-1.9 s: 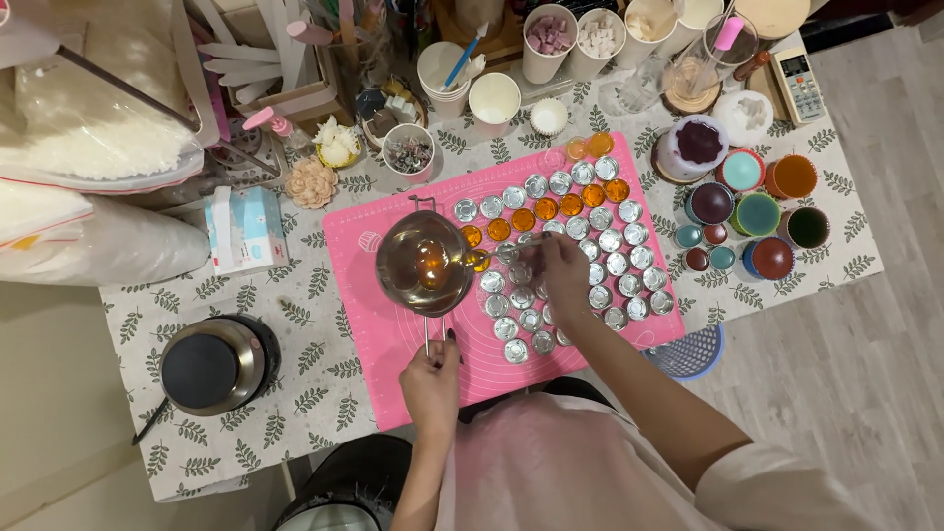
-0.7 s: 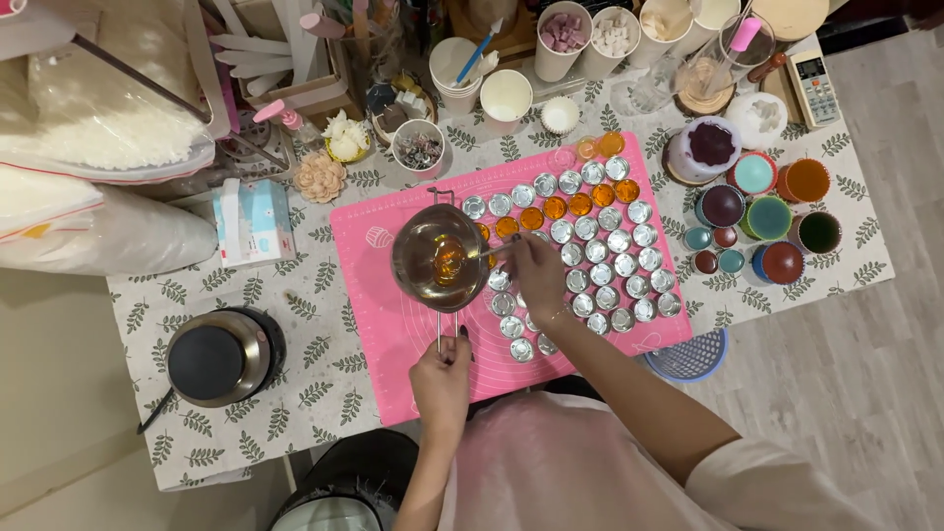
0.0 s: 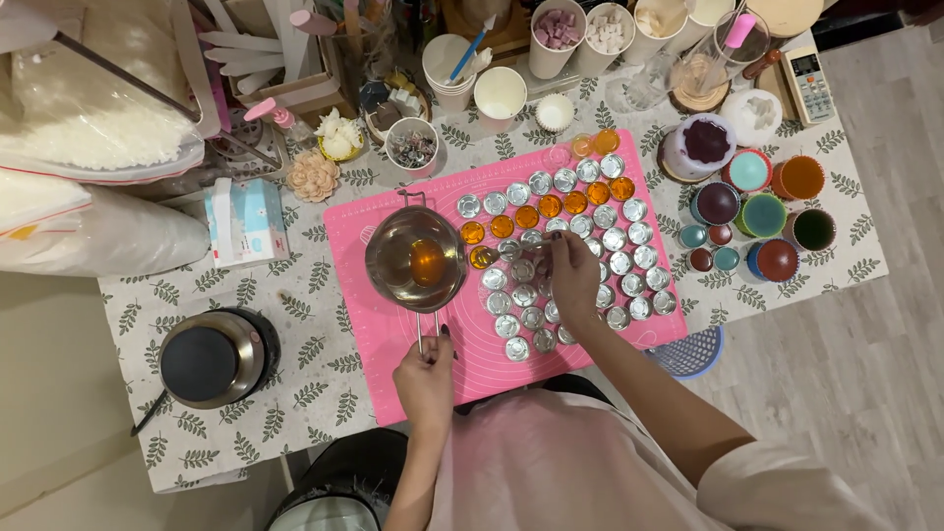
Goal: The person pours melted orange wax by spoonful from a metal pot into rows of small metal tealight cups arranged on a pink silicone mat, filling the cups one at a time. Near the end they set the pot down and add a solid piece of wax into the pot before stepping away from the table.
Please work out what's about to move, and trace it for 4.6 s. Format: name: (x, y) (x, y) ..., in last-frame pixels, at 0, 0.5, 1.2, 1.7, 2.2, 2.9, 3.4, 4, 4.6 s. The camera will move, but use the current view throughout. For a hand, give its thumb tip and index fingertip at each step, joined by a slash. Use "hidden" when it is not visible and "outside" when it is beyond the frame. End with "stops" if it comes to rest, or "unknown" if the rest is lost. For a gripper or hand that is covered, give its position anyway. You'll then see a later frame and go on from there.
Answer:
steel melting pot with wire handle: (416, 260) (413, 261) (437, 254) (479, 247) (447, 246) (465, 247) (466, 247) (453, 248) (466, 245)
small metal spoon: (519, 248) (519, 247) (526, 228) (523, 246) (543, 243) (521, 234) (516, 247) (545, 244) (514, 243)
left hand: (443, 338)/(447, 352) (441, 339)/(445, 354) (458, 335)/(460, 347) (491, 329)/(485, 344) (468, 326)/(467, 342) (481, 326)/(481, 345) (483, 328)/(478, 346) (473, 326)/(469, 348) (482, 327)/(480, 346)
right hand: (558, 239)/(544, 241) (553, 240)/(541, 239) (576, 221)/(562, 221) (561, 231)/(546, 237) (583, 228)/(570, 233) (566, 225)/(553, 221) (559, 232)/(544, 237) (571, 242)/(565, 236) (545, 233)/(533, 232)

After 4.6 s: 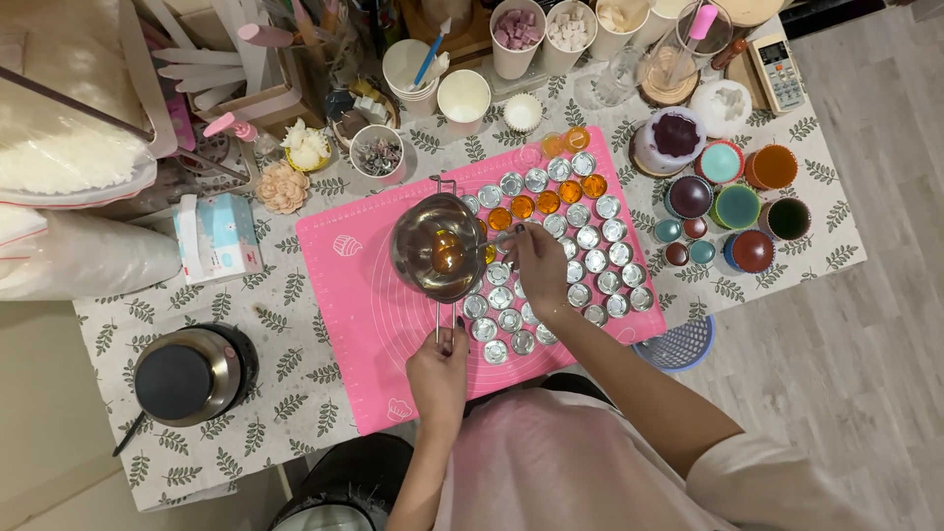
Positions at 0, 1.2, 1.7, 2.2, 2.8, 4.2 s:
small metal spoon: (490, 243) (488, 233) (487, 245) (519, 239) (474, 230) (485, 244)
right hand: (521, 231)/(509, 230) (523, 234)/(514, 223) (529, 230)/(516, 235) (554, 233)/(540, 232) (500, 223)/(488, 214) (518, 233)/(503, 234)

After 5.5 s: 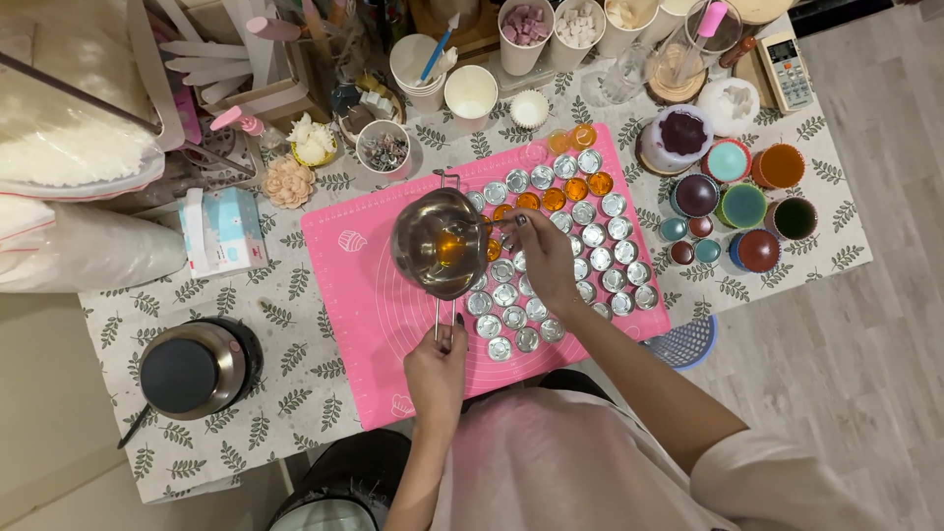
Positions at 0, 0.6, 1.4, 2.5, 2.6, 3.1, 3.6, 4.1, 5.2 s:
steel melting pot with wire handle: (441, 243) (441, 243) (416, 246) (414, 245) (413, 245) (419, 243) (443, 240) (480, 234) (449, 235)
small metal spoon: (487, 224) (498, 242) (517, 245) (558, 224) (559, 223) (559, 224) (526, 220) (521, 232) (546, 225)
left hand: (459, 326)/(457, 341) (459, 325)/(458, 341) (441, 326)/(443, 345) (441, 326)/(443, 343) (442, 327)/(444, 342) (444, 324)/(446, 342) (461, 325)/(461, 342) (486, 317)/(480, 334) (466, 319)/(465, 335)
right hand: (522, 222)/(507, 217) (539, 230)/(524, 235) (539, 242)/(530, 238) (605, 221)/(587, 219) (605, 223)/(588, 221) (603, 223)/(586, 220) (568, 213)/(550, 214) (559, 218)/(540, 220) (580, 224)/(566, 222)

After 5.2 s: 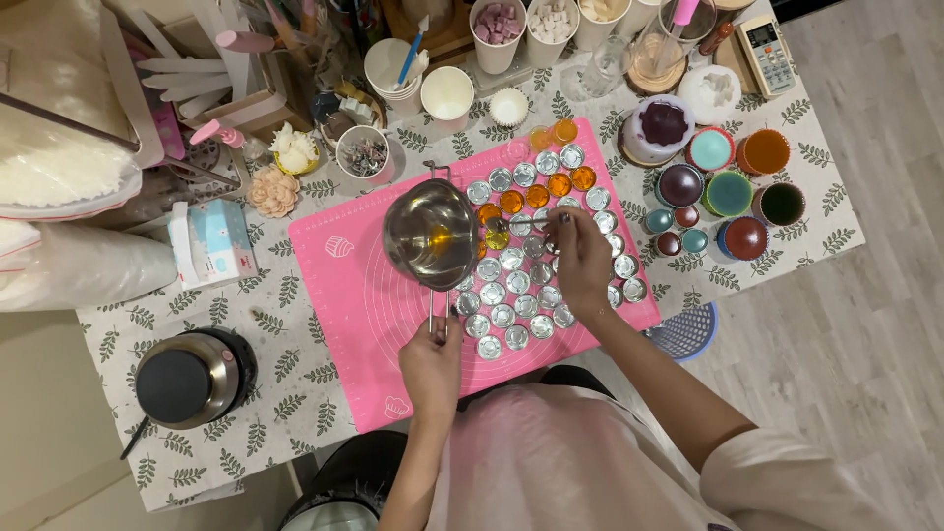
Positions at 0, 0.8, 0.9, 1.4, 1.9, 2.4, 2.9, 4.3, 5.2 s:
steel melting pot with wire handle: (432, 236) (445, 231) (439, 231) (432, 232) (451, 231) (441, 233) (434, 236) (434, 233) (463, 229)
small metal spoon: (528, 221) (498, 232) (512, 228) (524, 230) (497, 223) (527, 222) (514, 219) (512, 217) (527, 238)
right hand: (562, 219)/(548, 218) (538, 221)/(524, 223) (551, 216)/(537, 219) (549, 240)/(537, 227) (532, 212)/(516, 211) (564, 214)/(549, 218) (551, 226)/(539, 218) (550, 223)/(538, 214) (566, 252)/(556, 236)

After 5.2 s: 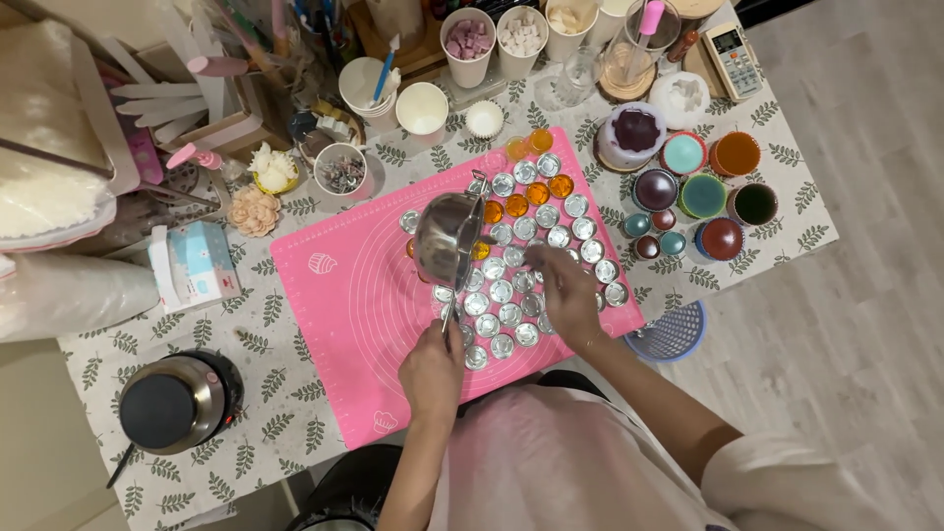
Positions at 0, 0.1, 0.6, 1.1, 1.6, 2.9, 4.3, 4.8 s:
steel melting pot with wire handle: (448, 242) (451, 242) (465, 241) (470, 242) (453, 243) (118, 404) (106, 377) (66, 381)
small metal spoon: (510, 248) (505, 260) (507, 261) (515, 265) (522, 256) (468, 106) (417, 99) (417, 99)
blue and white tissue pack: (195, 267) (195, 267) (195, 267) (195, 267) (195, 267) (195, 267) (195, 267) (159, 243)
white tissue sheet: (161, 263) (161, 263) (161, 263) (161, 263) (161, 263) (161, 263) (142, 256) (109, 223)
left hand: (452, 323)/(443, 328) (453, 324)/(445, 329) (454, 324)/(447, 328) (458, 325)/(450, 330) (463, 328)/(457, 335) (172, 478)/(233, 459) (146, 453)/(201, 450) (113, 454)/(178, 446)
right hand: (549, 261)/(539, 246) (534, 279)/(520, 263) (531, 292)/(520, 268) (535, 292)/(525, 270) (545, 278)/(533, 263) (519, 101)/(507, 99) (172, 248)/(144, 240) (142, 222)/(121, 218)

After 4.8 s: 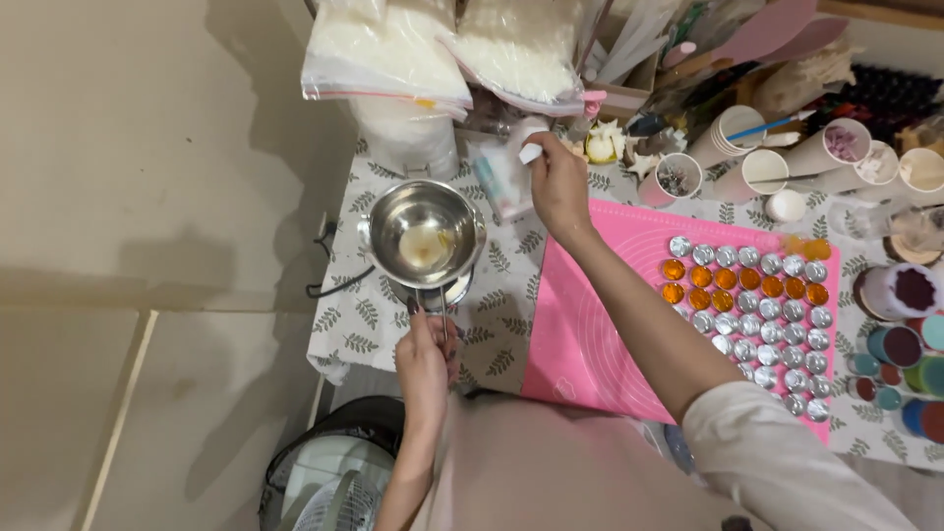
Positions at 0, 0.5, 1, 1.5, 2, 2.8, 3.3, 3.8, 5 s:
steel melting pot with wire handle: (423, 235) (427, 228) (468, 235) (588, 251) (616, 280) (625, 290) (629, 293) (644, 301) (660, 307)
blue and white tissue pack: (506, 177) (514, 199) stops
white tissue sheet: (527, 148) (565, 199) (578, 340) (702, 332) (651, 317) (601, 311) (607, 278) (624, 296) (646, 295)
left hand: (414, 309)/(455, 334) (413, 307)/(452, 333) (446, 318)/(482, 348) (542, 322)/(568, 365) (577, 351)/(583, 391) (576, 372)/(580, 395) (576, 364)/(577, 399) (583, 361)/(579, 403) (600, 367)/(597, 409)
right hand: (538, 159)/(526, 148) (593, 184)/(601, 176) (593, 337)/(589, 318) (717, 338)/(708, 319) (667, 303)/(659, 269) (611, 317)/(614, 305) (621, 305)/(598, 272) (623, 323)/(608, 286) (658, 319)/(646, 284)

